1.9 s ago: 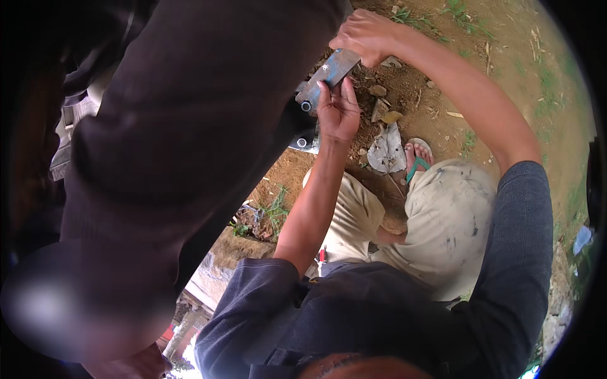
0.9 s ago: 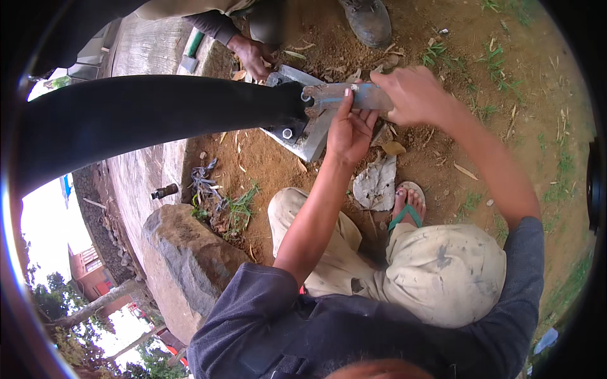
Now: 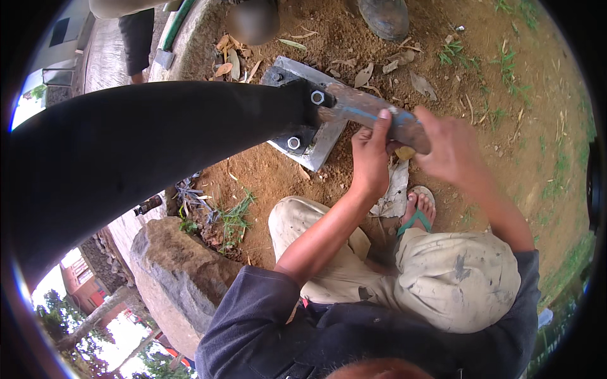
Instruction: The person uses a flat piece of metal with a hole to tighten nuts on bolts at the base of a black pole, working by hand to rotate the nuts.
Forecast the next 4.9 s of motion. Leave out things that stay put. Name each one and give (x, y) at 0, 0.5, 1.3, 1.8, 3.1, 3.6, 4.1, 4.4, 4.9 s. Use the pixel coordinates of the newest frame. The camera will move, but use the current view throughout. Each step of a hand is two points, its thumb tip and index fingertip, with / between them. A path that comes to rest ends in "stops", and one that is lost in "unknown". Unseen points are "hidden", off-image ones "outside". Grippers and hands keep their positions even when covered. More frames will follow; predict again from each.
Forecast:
flat rusty metal wrench with blue paint: (374, 113) (350, 67) (362, 119) (370, 82) (350, 72) (387, 98) (347, 59) (364, 81) (384, 90)
left hand: (382, 110)/(396, 113) (354, 66)/(379, 56) (371, 103)/(385, 96) (364, 74)/(382, 59) (347, 75)/(370, 60) (377, 92)/(400, 93) (345, 71)/(372, 54) (349, 84)/(366, 70) (375, 86)/(378, 68)
right hand: (421, 150)/(423, 122) (405, 59)/(386, 39) (407, 165)/(409, 134) (426, 89)/(402, 60) (403, 68)/(388, 48) (436, 109)/(423, 77) (383, 40)/(368, 27) (414, 81)/(401, 55) (436, 95)/(423, 70)

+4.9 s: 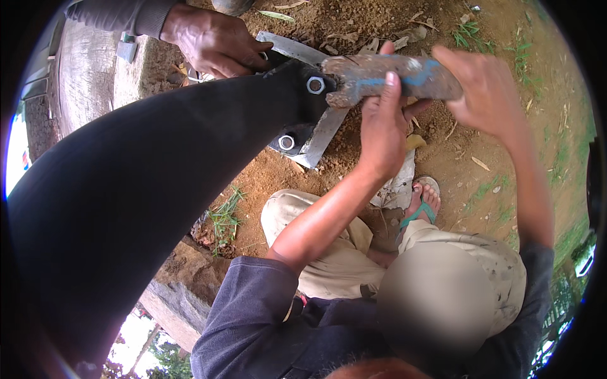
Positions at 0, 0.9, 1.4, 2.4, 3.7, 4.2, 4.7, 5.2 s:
flat rusty metal wrench with blue paint: (394, 78) (370, 94) (370, 57) (375, 63) (354, 55) (395, 75) (370, 41) (353, 46)
left hand: (385, 74)/(384, 50) (357, 83)/(367, 63) (358, 64)/(376, 43) (362, 66)/(378, 46) (349, 63)/(377, 41) (392, 71)/(405, 57) (372, 56)/(403, 48) (348, 60)/(378, 44)
right hand: (452, 86)/(441, 57) (428, 111)/(419, 77) (429, 42)/(407, 22) (443, 56)/(415, 30) (419, 38)/(381, 13) (461, 69)/(428, 37) (422, 11)/outside (397, 11)/outside

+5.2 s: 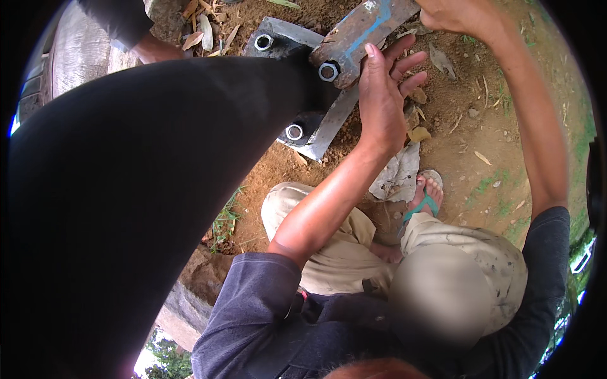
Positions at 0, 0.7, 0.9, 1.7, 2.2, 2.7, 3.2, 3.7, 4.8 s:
flat rusty metal wrench with blue paint: (366, 33) (402, 71) (377, 41) (404, 67) (364, 43) (403, 74) (361, 40) (399, 80) (402, 75)
left hand: (363, 47)/(391, 33) (387, 66)/(390, 42) (367, 49)/(389, 30) (384, 62)/(393, 45) (358, 51)/(376, 32) (391, 67)/(385, 43) (359, 48)/(376, 27) (393, 71)/(391, 48) (382, 66)/(389, 44)
right hand: (413, 2)/outside (458, 77)/(443, 44) (419, 22)/(397, 5) (458, 72)/(439, 40) (429, 29)/(399, 6) (458, 86)/(443, 54) (424, 28)/(403, 12) (462, 103)/(451, 69) (462, 92)/(443, 56)

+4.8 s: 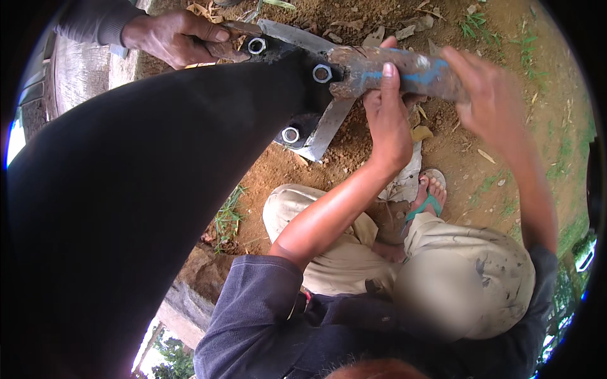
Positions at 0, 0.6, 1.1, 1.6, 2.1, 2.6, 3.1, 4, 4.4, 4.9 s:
flat rusty metal wrench with blue paint: (398, 73) (379, 75) (386, 46) (379, 62) (383, 42) (351, 31) (378, 84) (347, 33) (378, 78) (343, 34)
left hand: (377, 64)/(384, 41) (357, 66)/(370, 44) (369, 51)/(375, 26) (353, 61)/(366, 37) (379, 55)/(392, 31) (358, 47)/(386, 22) (367, 63)/(369, 36) (352, 48)/(376, 22) (363, 68)/(373, 44) (353, 42)/(371, 19)
right hand: (462, 89)/(440, 52) (441, 88)/(422, 52) (445, 29)/(411, 4) (444, 78)/(421, 40) (436, 18)/outside outside (446, 100)/(434, 70) outside (442, 83)/(428, 52) outside

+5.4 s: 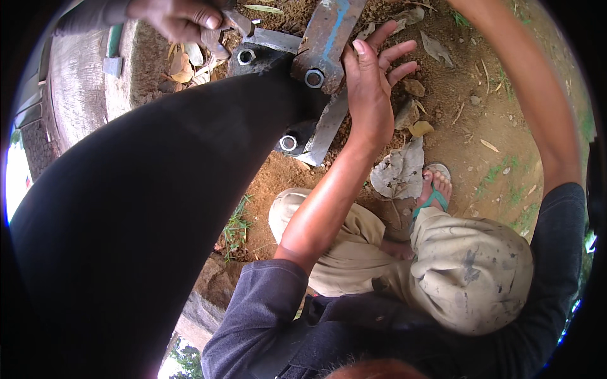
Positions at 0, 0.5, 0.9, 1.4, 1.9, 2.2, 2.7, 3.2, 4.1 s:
flat rusty metal wrench with blue paint: (331, 30) (374, 75) (338, 32) (371, 85) (341, 31) (355, 49) (397, 27) (391, 140) (403, 151)
silver hex nut: (314, 79) (308, 82) (313, 79) (309, 80) (318, 78) (307, 77) (320, 60) (320, 60) hidden
left hand: (352, 43)/(367, 24) (371, 71)/(358, 45) (349, 44)/(364, 19) (359, 77)/(365, 54) (345, 49)/(365, 23) (360, 55)/(374, 42) (301, 199)/(306, 170) (233, 230)/(213, 227) (256, 210)/(226, 209)
right hand: outside (450, 86)/(422, 49) outside (441, 106)/(422, 68) outside (423, 29)/(381, 3) (452, 26)/(423, 1) (426, 163)/(433, 124) (423, 167)/(433, 143)

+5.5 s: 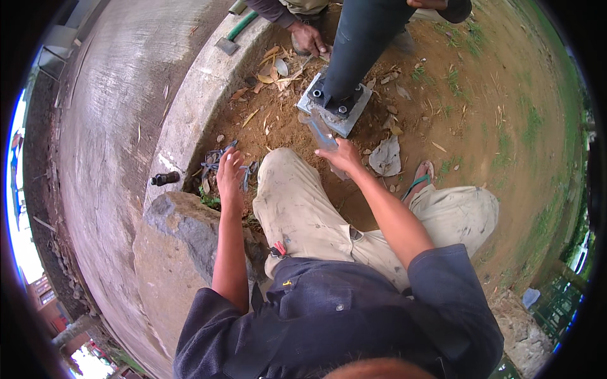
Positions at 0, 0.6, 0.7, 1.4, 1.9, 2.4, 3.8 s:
flat rusty metal wrench with blue paint: (322, 137) (292, 129) (295, 128) (296, 119) (324, 158) (329, 169) (330, 171)
left hand: (232, 157)/(236, 151) (278, 142)/(278, 145) (280, 143)/(280, 146) (282, 133)/(281, 135) (306, 99)/(302, 98) (314, 98)/(309, 91) (327, 100)/(319, 94)
right hand: (320, 150)/(330, 147) (294, 130)/(293, 133) (294, 128)/(294, 129) (295, 118)/(296, 122) (314, 157)/(325, 159) (317, 167)/(326, 170) (320, 171)/(333, 171)

